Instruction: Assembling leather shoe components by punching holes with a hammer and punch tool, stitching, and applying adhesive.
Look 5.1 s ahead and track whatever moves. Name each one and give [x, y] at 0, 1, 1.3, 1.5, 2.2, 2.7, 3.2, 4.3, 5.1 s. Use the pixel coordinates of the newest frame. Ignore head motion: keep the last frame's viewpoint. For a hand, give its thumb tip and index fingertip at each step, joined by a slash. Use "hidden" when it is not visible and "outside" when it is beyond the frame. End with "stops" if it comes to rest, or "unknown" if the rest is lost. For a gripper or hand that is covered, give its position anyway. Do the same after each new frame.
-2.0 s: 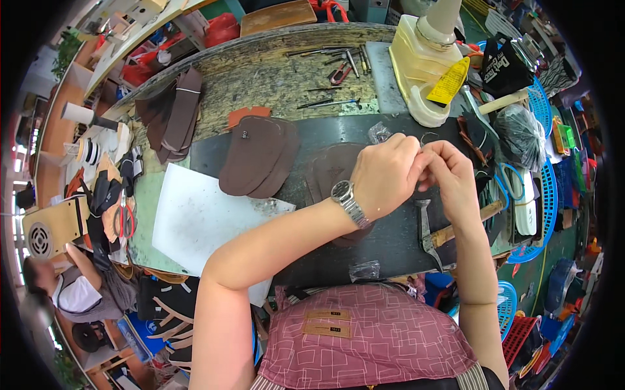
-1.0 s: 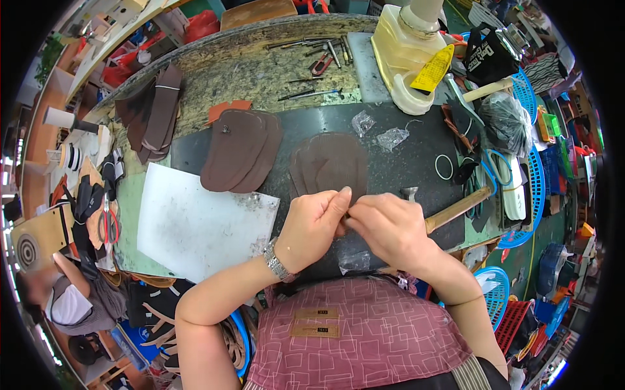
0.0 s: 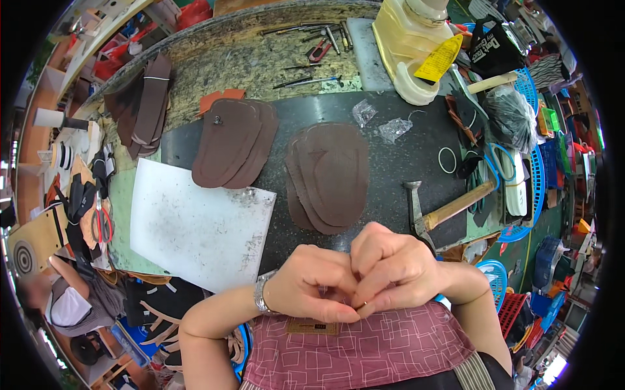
brown leather piece: [334, 175] [353, 179] [357, 221] [358, 222] [354, 228] [361, 222] [369, 236] [234, 149] [230, 145]
small clear plastic bag: [363, 113] [363, 113] [363, 113] [363, 113] [363, 113] [363, 113] [363, 113] [365, 113] [383, 135]
small metal ornament: [361, 306] [356, 210] [372, 215] [377, 219] [357, 213] hidden hidden hidden [227, 125]
left hand: [355, 314]/[353, 298] [340, 169]/[339, 157] [353, 207]/[359, 195] [353, 217]/[360, 204] [352, 222]/[348, 200] [344, 222]/[344, 206] [336, 235]/[350, 214] [224, 128]/[219, 111] [364, 136]/[365, 133]
right hand: [363, 316]/[360, 303] [359, 217]/[358, 207] [371, 223]/[374, 209] [372, 228]/[376, 214] [365, 225]/[366, 197] [354, 226]/[362, 213] [363, 241]/[371, 226] [364, 114]/[366, 96] [394, 147]/[392, 131]

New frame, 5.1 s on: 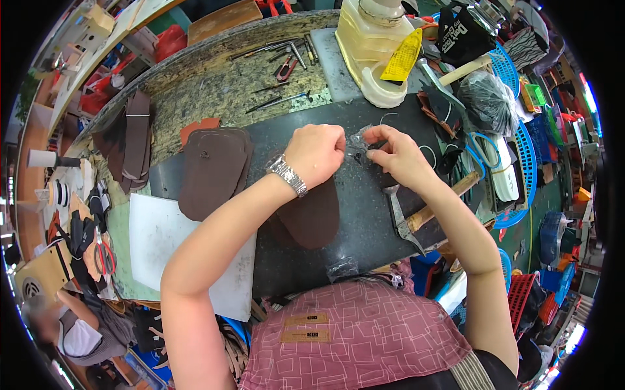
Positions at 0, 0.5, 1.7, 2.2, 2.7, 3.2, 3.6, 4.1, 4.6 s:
brown leather piece: [312, 210] [312, 210] [312, 210] [312, 210] [312, 210] [302, 198] [305, 199] [315, 237] [313, 247]
small clear plastic bag: [355, 144] hidden [284, 100] stops
small metal ornament: hidden [357, 154] [342, 279] [347, 309] [315, 249] [333, 196] [333, 194] [352, 242] [349, 249]
left hand: [337, 148]/[337, 145] [335, 132]/[331, 128] [343, 270]/[346, 280] [342, 308]/[346, 306] [287, 191]/[271, 153] [271, 183]/[276, 156] [311, 178]/[311, 165] [307, 232]/[317, 203] [310, 255]/[322, 230]
right hand: [369, 154]/[366, 137] [358, 162]/[361, 152] [348, 284]/[347, 275] [352, 314]/[353, 301] [320, 249]/[321, 242] [334, 202]/[333, 194] [337, 193]/[334, 193] [358, 244]/[356, 235] [357, 252]/[356, 242]

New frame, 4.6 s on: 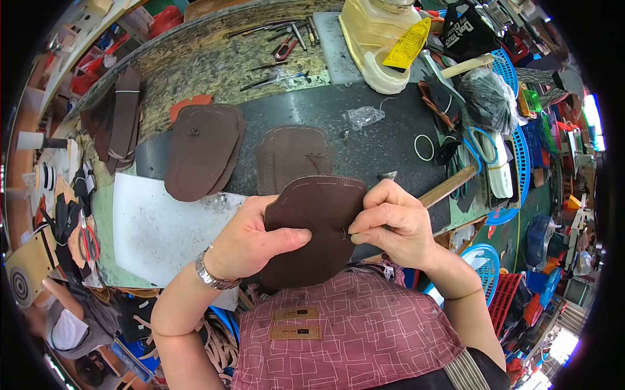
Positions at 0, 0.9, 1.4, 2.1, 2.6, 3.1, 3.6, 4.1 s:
brown leather piece: [311, 230] [311, 234] [315, 227] [339, 243] [339, 262] [324, 238] [294, 209] [204, 155]
small metal ornament: [346, 235] [354, 238] [342, 229] hidden hidden [332, 219] [293, 183] [202, 134]
left hand: [305, 240]/[318, 214] [308, 237]/[324, 216] [311, 245]/[324, 214] [330, 242]/[338, 222] [337, 270]/[349, 250] [329, 213]/[334, 215] [281, 189]/[285, 176] [311, 164]/[303, 153]
right hand: [354, 239]/[353, 228] [357, 246]/[357, 233] [350, 225]/[360, 189] [352, 244]/[355, 231] [352, 262]/[353, 253] [343, 206]/[341, 204] [348, 178]/[347, 170] [348, 143]/[353, 138]

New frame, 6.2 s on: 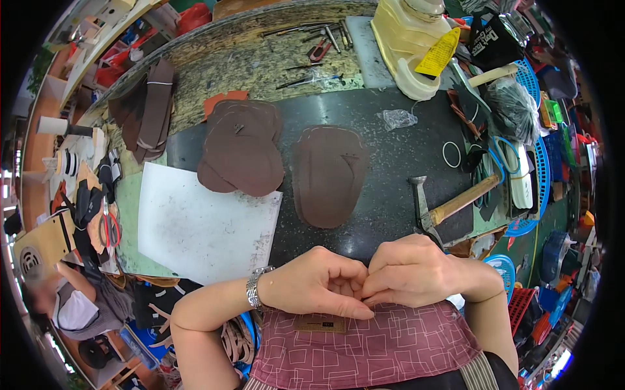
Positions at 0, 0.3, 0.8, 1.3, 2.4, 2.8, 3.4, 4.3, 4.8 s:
brown leather piece: [330, 175] [330, 175] [330, 175] [348, 180] [366, 222] [373, 234] [371, 271] [243, 151] [243, 151]
small metal ornament: [362, 297] [370, 318] hidden hidden [381, 230] [388, 226] hidden hidden [255, 130]
left hand: [364, 316]/[365, 302] [362, 323]/[365, 311] [326, 158]/[312, 121] [343, 162]/[341, 145] [367, 227]/[377, 213] [367, 241]/[383, 216] [371, 273]/[389, 253] [274, 113]/[268, 87] [386, 120]/[382, 119]
right hand: [370, 304]/[368, 293] [373, 316]/[372, 309] [344, 228]/[349, 220] [345, 229]/[347, 220] [390, 231]/[395, 217] [387, 231]/[392, 216] [389, 262]/[393, 255] [396, 119]/[395, 114] [418, 129]/[417, 114]

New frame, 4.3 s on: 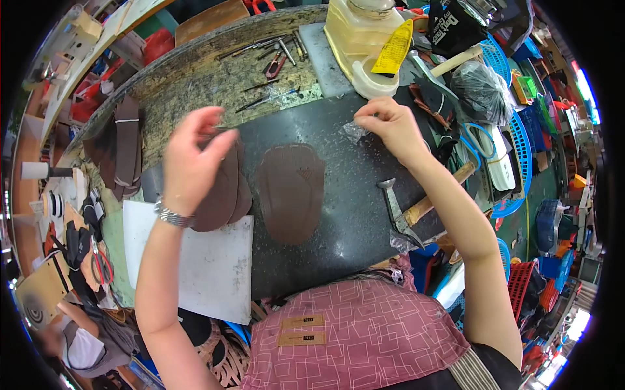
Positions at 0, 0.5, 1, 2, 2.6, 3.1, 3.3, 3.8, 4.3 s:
brown leather piece: [291, 193] [291, 193] [291, 193] [291, 193] [291, 193] [291, 193] [291, 193] [316, 234] [321, 235]
small metal ornament: hidden hidden [360, 131] [332, 222] [339, 263] [347, 291] [326, 231] [347, 232] [346, 241]
left hand: [233, 140]/[224, 115] [347, 127]/[344, 126] [366, 244]/[357, 224] [326, 205]/[326, 226] [339, 266]/[335, 271] [342, 292]/[341, 289] [302, 204]/[293, 180] [317, 216]/[327, 202] [320, 241]/[336, 227]
right hand: [358, 124]/[357, 119] [383, 131]/[380, 115] [364, 142]/[359, 131] [341, 239]/[342, 224] [343, 271]/[338, 260] [351, 298]/[351, 287] [332, 241]/[333, 234] [356, 232]/[355, 226] [354, 243]/[354, 235]

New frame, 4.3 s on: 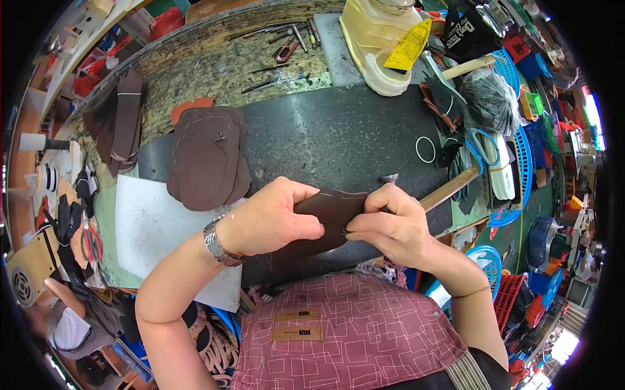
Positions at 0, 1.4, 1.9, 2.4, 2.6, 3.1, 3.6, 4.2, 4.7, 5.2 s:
brown leather piece: [322, 222] [336, 269] [303, 260] [227, 159] [227, 160] hidden hidden hidden hidden hidden
stack of brown leather pieces: [208, 159] [208, 159] [208, 159] [223, 156] [223, 156] [334, 118] [314, 141] stops
yellow glue brush: [407, 46] [407, 46] [407, 46] [407, 46] [407, 46] [407, 46] [408, 46] [458, 63] [375, 95] [400, 153]
left hand: [319, 230]/[336, 217] [340, 263]/[350, 247] [304, 252]/[307, 241] [206, 168]/[179, 130] [203, 161]/[169, 123] [308, 158]/[330, 121] [317, 190]/[331, 155] [316, 201]/[333, 174] [320, 201]/[341, 165] [319, 202]/[341, 164]
right hand: [353, 236]/[354, 227] [356, 254]/[359, 252] [315, 250]/[325, 239] [216, 137]/[215, 113] [209, 142]/[204, 118] [396, 96]/[393, 79] [408, 47]/[413, 45] [476, 52]/[453, 54] [349, 110]/[364, 103] [389, 154]/[400, 146]

